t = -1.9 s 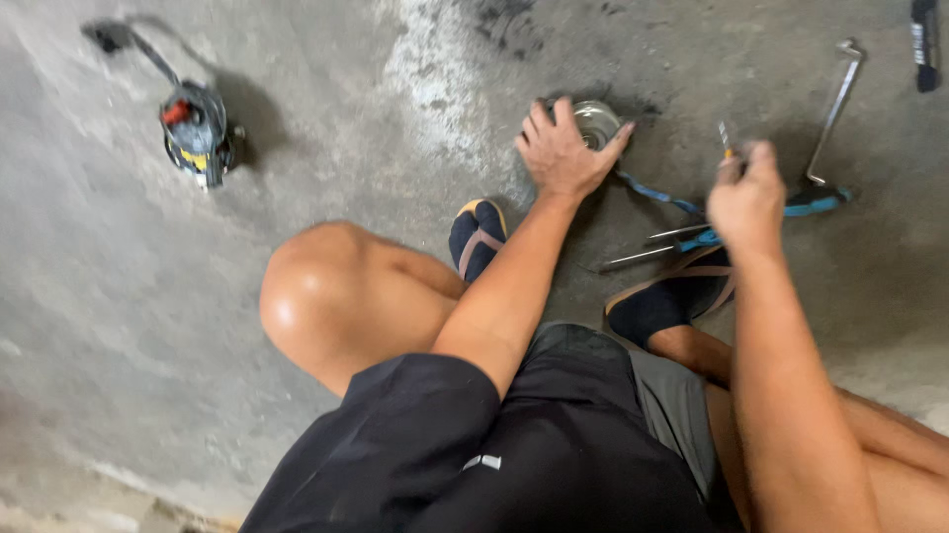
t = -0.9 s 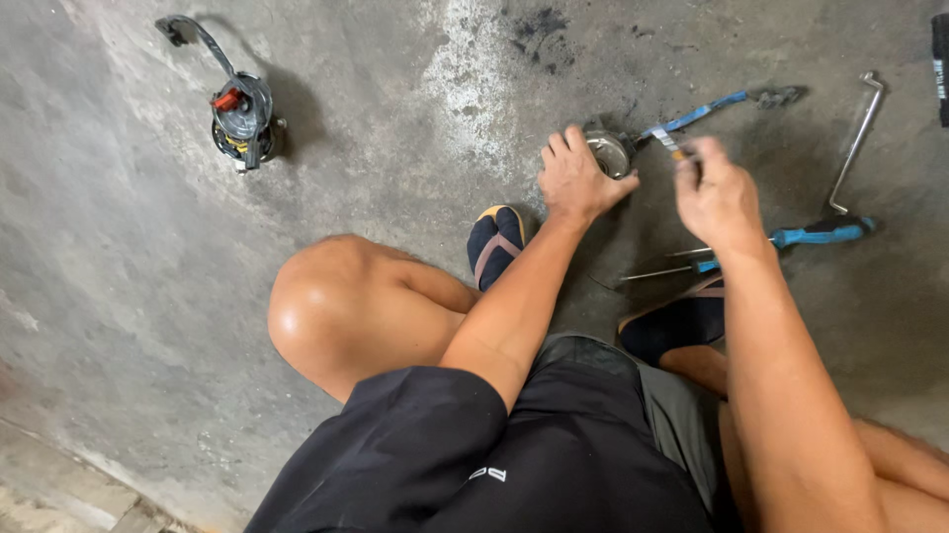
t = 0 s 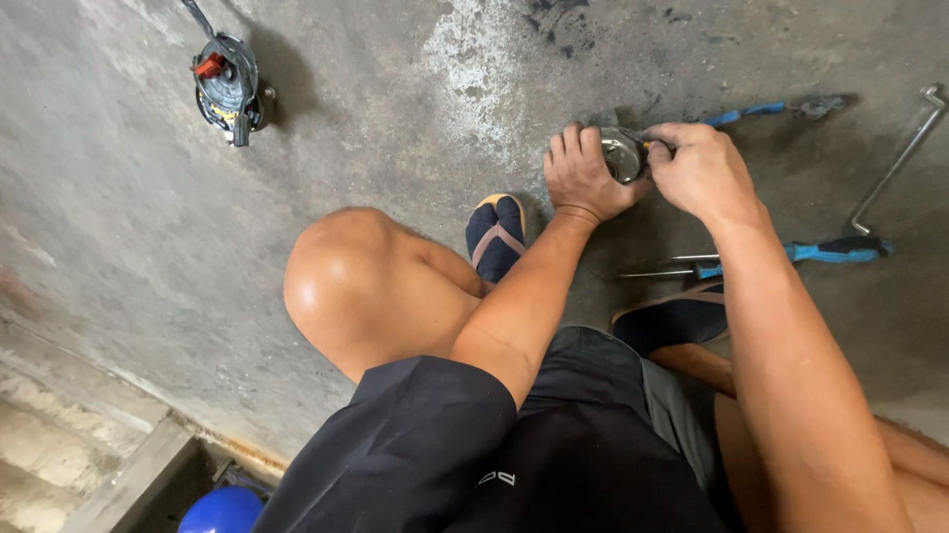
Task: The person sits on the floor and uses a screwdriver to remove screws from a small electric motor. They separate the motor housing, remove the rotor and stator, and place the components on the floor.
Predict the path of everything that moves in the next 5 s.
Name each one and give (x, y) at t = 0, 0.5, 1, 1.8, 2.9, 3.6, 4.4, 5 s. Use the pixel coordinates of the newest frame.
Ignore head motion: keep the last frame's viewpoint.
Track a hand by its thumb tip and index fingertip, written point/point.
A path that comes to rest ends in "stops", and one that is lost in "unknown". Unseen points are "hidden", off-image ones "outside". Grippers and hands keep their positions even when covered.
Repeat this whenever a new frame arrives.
small orange-handled screwdriver: (648, 145) (646, 148) (647, 152) (656, 150) (664, 164) (648, 167) hidden hidden
blue-sleeved cable with black connector: (741, 113) (741, 113) (741, 113) (734, 116) (632, 70) (637, 61) stops
left hand: (648, 171)/(597, 138) (647, 171)/(599, 138) (649, 157)/(601, 140) (650, 164)/(596, 129) (646, 180)/(607, 131) (648, 173)/(611, 141) (629, 162)/(617, 145) (626, 157)/(618, 145)
right hand: (654, 146)/(651, 131) (650, 148)/(646, 137) (647, 157)/(649, 146) (667, 152)/(666, 139) (670, 163)/(671, 154) (651, 167)/(651, 161) (646, 167)/(651, 167) (639, 171)/(648, 170)

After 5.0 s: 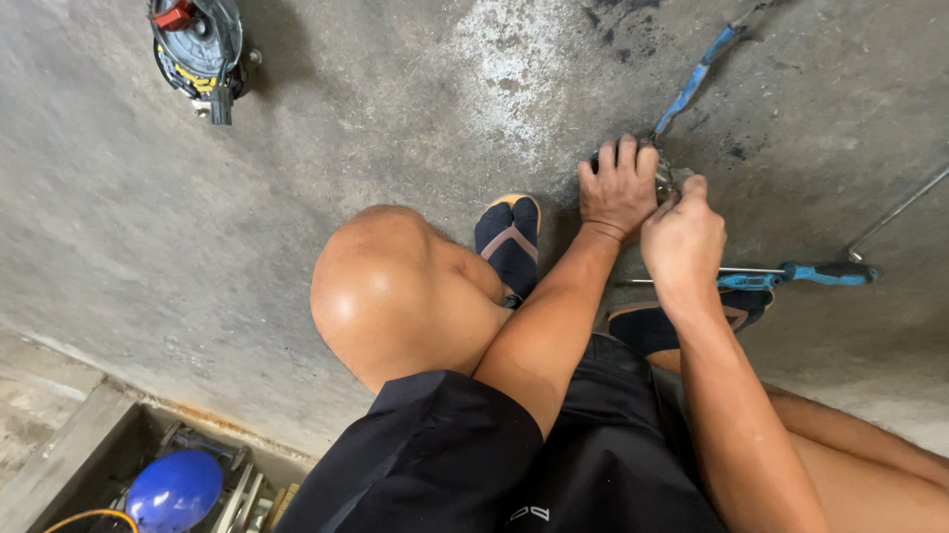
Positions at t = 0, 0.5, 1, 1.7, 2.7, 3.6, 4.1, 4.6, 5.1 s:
round metal motor housing: (657, 173) (654, 169) (650, 184) (698, 116) (736, 139) (765, 164) (754, 179) (737, 176) (734, 174)
small orange-handled screwdriver: hidden hidden (758, 186) (798, 201) (817, 303) (806, 373) (790, 345) (775, 310) (775, 278)
blue-sleeved cable with black connector: (695, 77) (695, 77) (689, 80) (654, 36) (812, 105) (809, 93) (820, 118) (790, 129) (783, 126)
left hand: (652, 165)/(645, 151) (654, 166)/(640, 145) (653, 222)/(653, 139) (729, 158)/(653, 57) (679, 89)/(759, 87) (727, 127)/(780, 133) (721, 129)/(771, 148) (707, 124)/(759, 148) (714, 121)/(775, 134)
right hand: (675, 191)/(681, 188) (668, 196)/(679, 184) (766, 182)/(768, 179) (807, 213)/(801, 198) (821, 326)/(842, 289) (811, 381)/(839, 367) (796, 354)/(824, 337) (786, 321)/(798, 307) (785, 283)/(801, 260)

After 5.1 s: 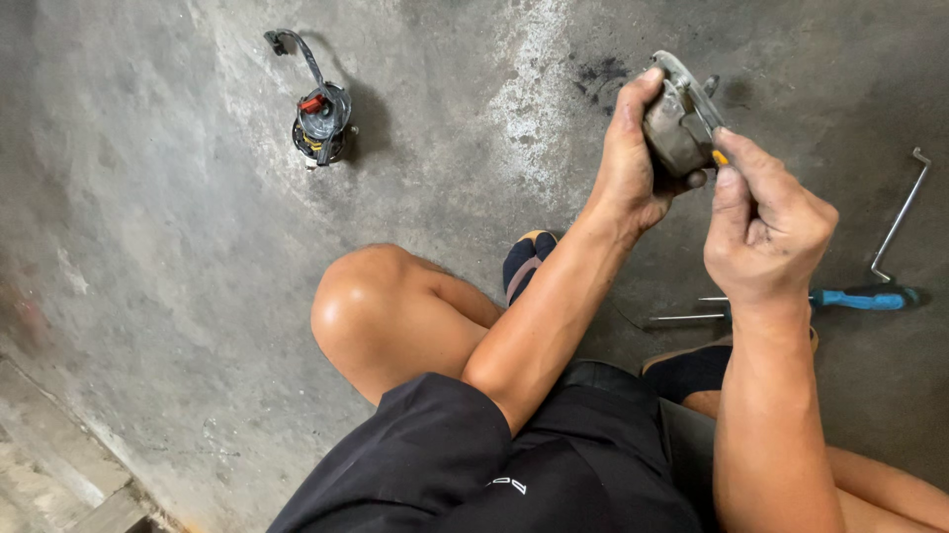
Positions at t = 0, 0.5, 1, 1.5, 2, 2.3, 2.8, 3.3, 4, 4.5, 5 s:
round metal motor housing: (682, 120) (691, 112) (697, 116) (687, 123) (691, 116) (689, 120) (684, 123) (682, 101) (690, 106) (720, 149) (693, 193)
small orange-handled screwdriver: (719, 157) (728, 159) (722, 165) (704, 168) (723, 160) (720, 172) (717, 167) (876, 165) (918, 174) outside (743, 224)
blue-sleeved cable with black connector: (710, 86) (699, 54) (748, 59) (736, 82) (741, 65) (753, 82) (705, 76) (829, 75) (883, 60) (909, 123) (777, 131)
small red plastic piece: hidden hidden (732, 98) (719, 109) (723, 103) (726, 109) (739, 93) (751, 77) (759, 78) (790, 137) hidden
left hand: (650, 73)/(705, 89) (657, 81)/(693, 90) (650, 77)/(714, 93) (645, 81)/(705, 101) (649, 77)/(709, 93) (650, 80)/(716, 99) (650, 80)/(693, 95) (607, 85)/(733, 104) (643, 76)/(773, 106) (641, 115)/(757, 141) (663, 215)/(709, 150)
right hand: (730, 161)/(730, 132) (743, 169)/(744, 133) (731, 171)/(734, 140) (719, 175)/(717, 149) (740, 177)/(736, 141) (731, 174)/(728, 141) (723, 174)/(718, 144) (882, 216)/(876, 173) (875, 174)/(881, 153) (892, 155)/(850, 137) (732, 224)/(745, 224)

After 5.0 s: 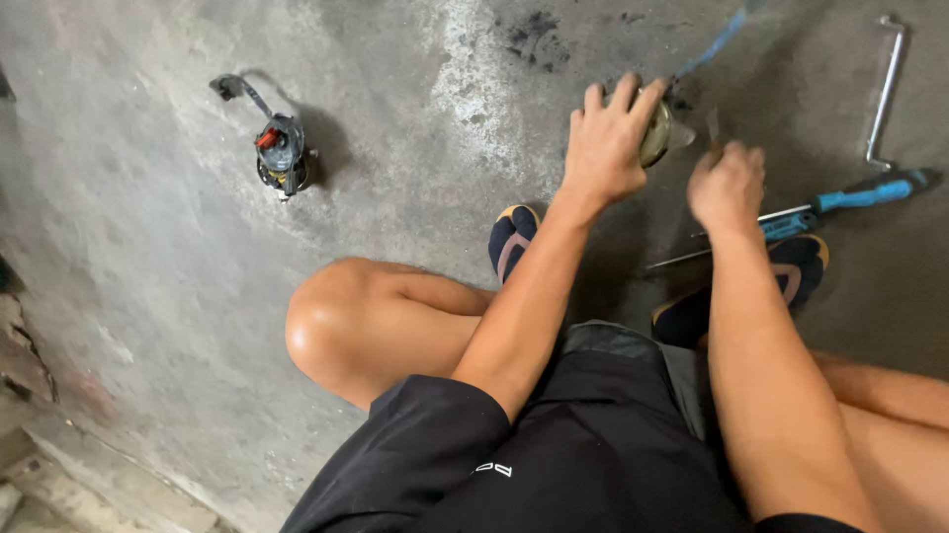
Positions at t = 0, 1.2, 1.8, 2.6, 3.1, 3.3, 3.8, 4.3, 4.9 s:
round metal motor housing: (652, 130) (632, 145) (631, 146) (622, 145) (622, 146) (624, 145) (628, 143) stops
small orange-handled screwdriver: (715, 148) (639, 202) stops
blue-handled screwdriver: (774, 230) (774, 230) (697, 247) (712, 132) (670, 106) (647, 127) (629, 125) (651, 109) (621, 117)
blue-sleeved cable with black connector: (718, 43) (684, 85) (690, 72) (658, 56) (659, 48) stops
left hand: (630, 160)/(656, 81) (657, 170)/(611, 103) (658, 173)/(616, 113) (653, 152)/(601, 123) (657, 154)/(607, 124) (658, 153)/(607, 123) (661, 153)/(613, 122) stops
right hand: (709, 150)/(725, 147) (798, 235)/(798, 211) (730, 258)/(724, 245) (739, 150)/(737, 128) (696, 131)/(694, 124) (686, 154)/(681, 140) (680, 149)/(675, 138) (692, 126)/(685, 113) (666, 136)/(662, 122)

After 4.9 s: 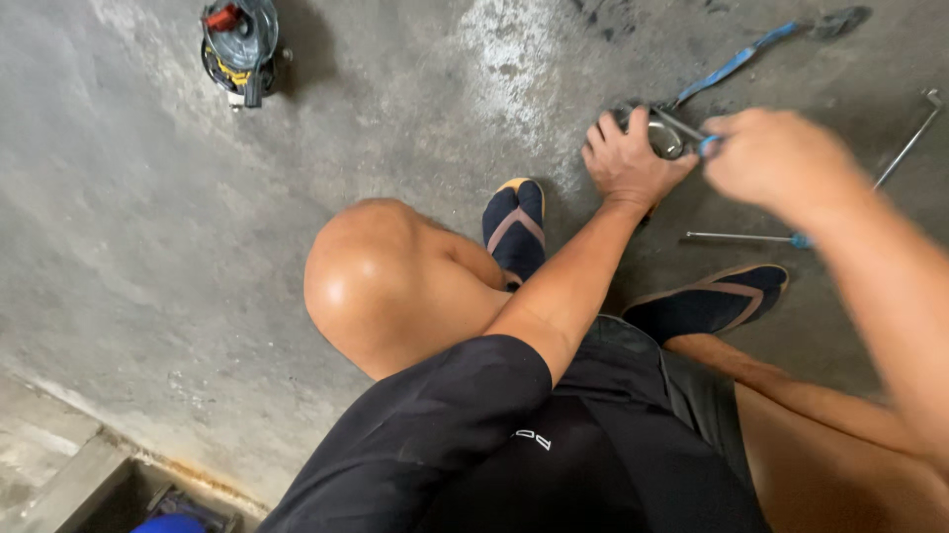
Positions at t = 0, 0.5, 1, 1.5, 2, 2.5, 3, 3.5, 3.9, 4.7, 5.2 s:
blue-handled screwdriver: (707, 145) (710, 141) (707, 149) (747, 155) (711, 179) (727, 166) (701, 175) (736, 190) (733, 194) (737, 263) (737, 263)
blue-sleeved cable with black connector: (737, 61) (737, 61) (737, 61) (737, 61) (737, 61) (737, 61) (737, 61) (737, 61) (757, 53) (782, 102) (816, 113)
small red plastic piece: hidden hidden hidden hidden hidden hidden (662, 112) (662, 112) (653, 114) (708, 87) (704, 79)
left hand: (689, 158)/(645, 114) (690, 154)/(647, 110) (690, 154)/(646, 110) (688, 154)/(645, 112) (688, 156)/(645, 113) (688, 156)/(645, 109) (686, 158)/(647, 105) (686, 158)/(641, 106) (667, 165)/(643, 101) (662, 63)/(707, 92) (625, 76)/(679, 98)
right hand: (712, 155)/(707, 134) (729, 157)/(713, 135) (720, 168)/(711, 144) (755, 162)/(749, 144) (711, 189)/(713, 181) (736, 175)/(731, 151) (704, 182)/(708, 167) (736, 200)/(754, 175) (725, 188)/(771, 159) (722, 108)/(725, 88) (738, 76)/(740, 76)

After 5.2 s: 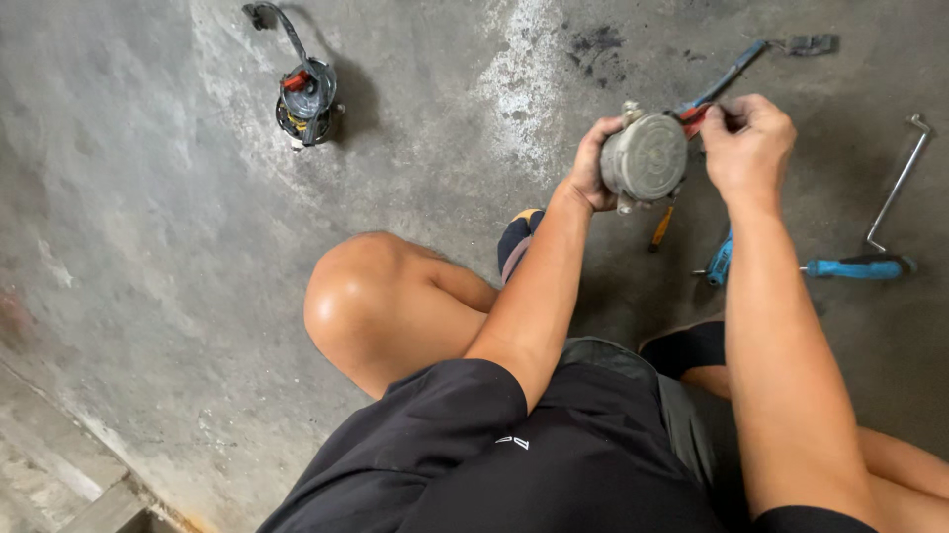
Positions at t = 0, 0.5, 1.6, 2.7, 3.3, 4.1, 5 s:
round metal motor housing: (645, 157) (605, 127) (697, 125) (711, 108) (737, 92) (739, 88) (730, 52)
blue-sleeved cable with black connector: (737, 70) (744, 46) stops
small red plastic piece: (694, 118) (692, 135) hidden hidden hidden hidden (694, 143)
left hand: (619, 114)/(672, 134) (560, 104)/(620, 93) (698, 147)/(713, 86) (705, 154)/(710, 48) (734, 73)/(742, 31) (753, 147)/(745, 25) (694, 5)/(727, 9)
right hand: (724, 112)/(725, 113) (701, 123)/(714, 121) (700, 182)/(720, 57) (729, 183)/(738, 57) (745, 167)/outside (737, 178)/(764, 28) (773, 137)/(839, 91)

